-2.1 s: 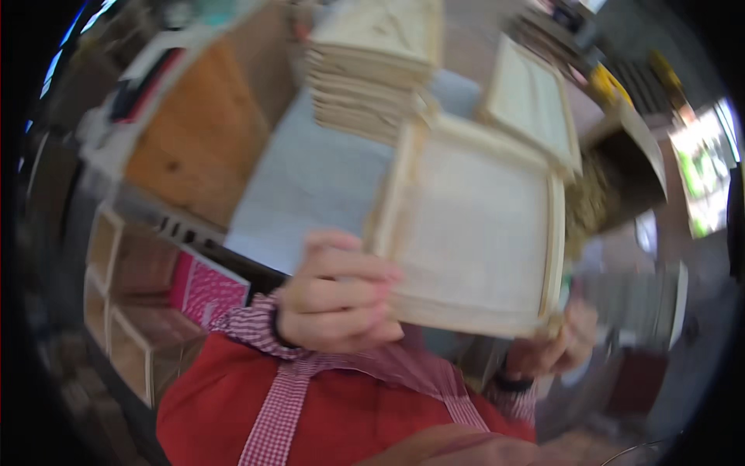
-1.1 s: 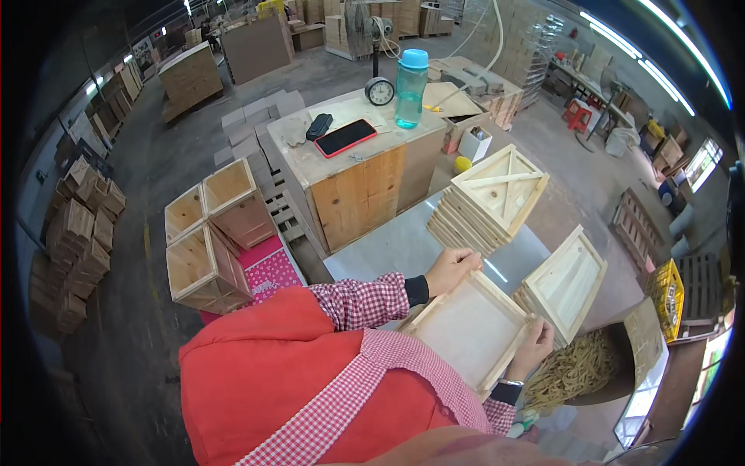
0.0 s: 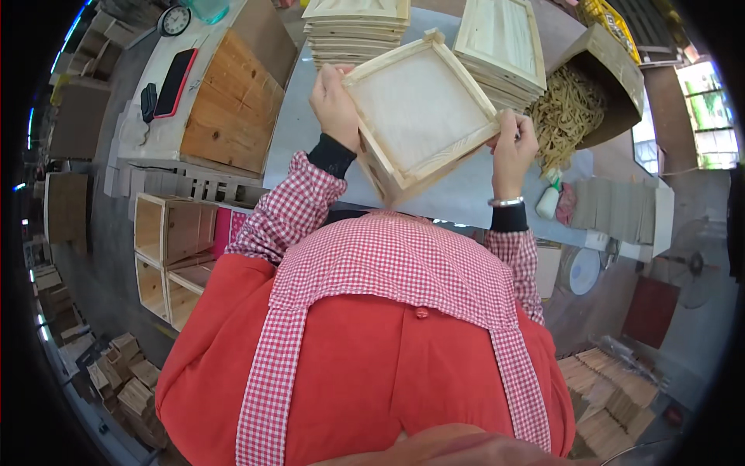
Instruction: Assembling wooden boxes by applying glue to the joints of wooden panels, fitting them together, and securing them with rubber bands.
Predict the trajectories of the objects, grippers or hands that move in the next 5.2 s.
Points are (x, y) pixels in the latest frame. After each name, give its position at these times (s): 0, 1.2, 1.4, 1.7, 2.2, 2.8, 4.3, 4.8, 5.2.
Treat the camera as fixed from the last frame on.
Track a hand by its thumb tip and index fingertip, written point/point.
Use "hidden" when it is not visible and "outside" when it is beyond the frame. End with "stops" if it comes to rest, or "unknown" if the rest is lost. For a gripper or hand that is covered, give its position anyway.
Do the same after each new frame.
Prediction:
wooden box with cross-braced sides: (417, 119) (424, 139) (412, 125) (401, 133) (393, 138) (427, 126) (429, 116) (428, 124) (419, 131)
tan rubber band: hidden hidden hidden hidden hidden hidden (417, 143) (427, 181) (415, 161)
left hand: (328, 68)/(352, 71) (384, 36)/(397, 63) (368, 25)/(378, 49) (362, 34)/(365, 56) (358, 31)/(363, 53) (414, 34)/(413, 22) (352, 147)/(347, 127) (356, 175)/(346, 169) (345, 150)/(349, 123)
right hand: (508, 114)/(499, 121) (505, 79)/(500, 91) (494, 67)/(490, 76) (511, 100)/(506, 101) (522, 161)/(527, 162) (578, 124)/(579, 123) (515, 180)/(536, 179) (489, 193)/(510, 196) (469, 181)/(483, 170)

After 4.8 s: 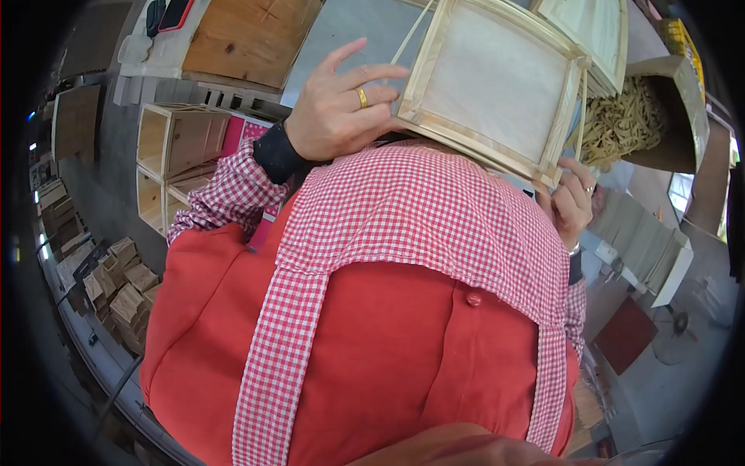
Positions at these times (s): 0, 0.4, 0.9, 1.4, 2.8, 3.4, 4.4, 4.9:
wooden box with cross-braced sides: (491, 87) (478, 91) (447, 68) (450, 58) (471, 62) (477, 101) (477, 109) (479, 125)
tan rubber band: (471, 151) (464, 120) (378, 75) (387, 77) (442, 127) (427, 134) (433, 142) (414, 144)
left hand: (390, 123)/(380, 114) (383, 89)/(395, 60) (473, 139)/(485, 89) (487, 132)/(488, 93) (390, 7)/outside outside/(432, 2) outside (447, 7)/(450, 35)
right hand: (533, 183)/(554, 196) (516, 163)/(534, 157) (522, 136)/(536, 131) (461, 95)/(478, 97) (572, 99)/(558, 92) (571, 130)/(567, 110) (567, 176)/(545, 179) (577, 159)/(567, 150)

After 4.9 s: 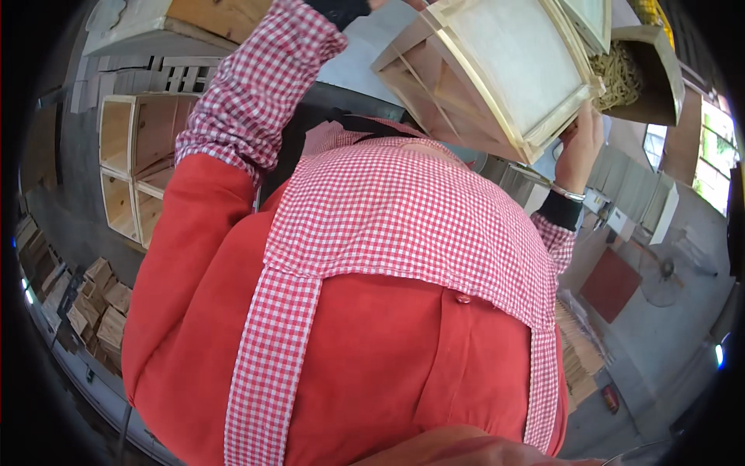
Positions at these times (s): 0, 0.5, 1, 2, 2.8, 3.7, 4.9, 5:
wooden box with cross-braced sides: (495, 76) (515, 76) (489, 53) (398, 20) outside (410, 3) (369, 35) (319, 69)
tan rubber band: (428, 96) (441, 88) (449, 89) hidden (385, 47) hidden hidden hidden
left hand: outside outside outside (327, 5)/(351, 3) outside outside (308, 116)/(268, 65) (276, 171)/(232, 127)
right hand: (586, 109)/(573, 101) (600, 94)/(589, 85) (574, 61)/(562, 54) (467, 71)/(449, 67) (551, 43)/(524, 7) outside (474, 31)/outside (419, 40)/outside

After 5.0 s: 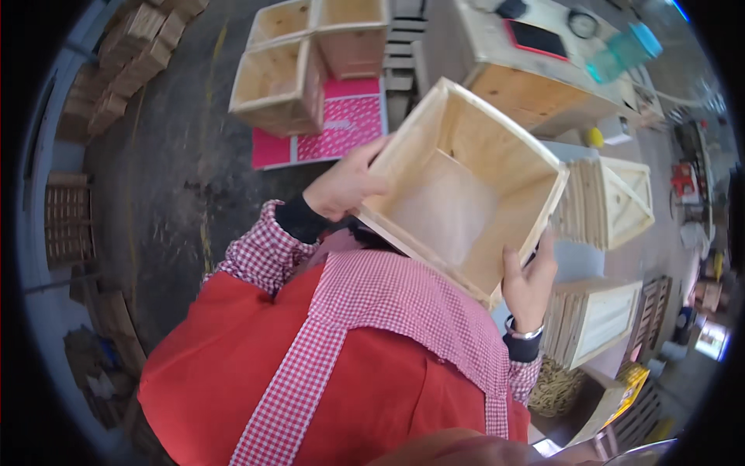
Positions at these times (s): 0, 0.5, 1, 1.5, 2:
wooden box with cross-braced sides: (462, 192) (365, 92) (369, 82) (365, 86) (376, 88)
open wooden box: (277, 85) (277, 85) (277, 85) (300, 96) (269, 113)
open wooden box: (281, 22) (281, 22) (281, 22) (285, 27) (231, 53)
left hand: (392, 189)/(411, 142) (316, 117)/(317, 88) (292, 86)/(282, 70) (291, 70)/(297, 55) (255, 91)/(255, 90)
right hand: (513, 248)/(537, 216) (430, 104)/(442, 72) (409, 88)/(418, 71) (384, 55)/(388, 28) (381, 59)/(382, 46)

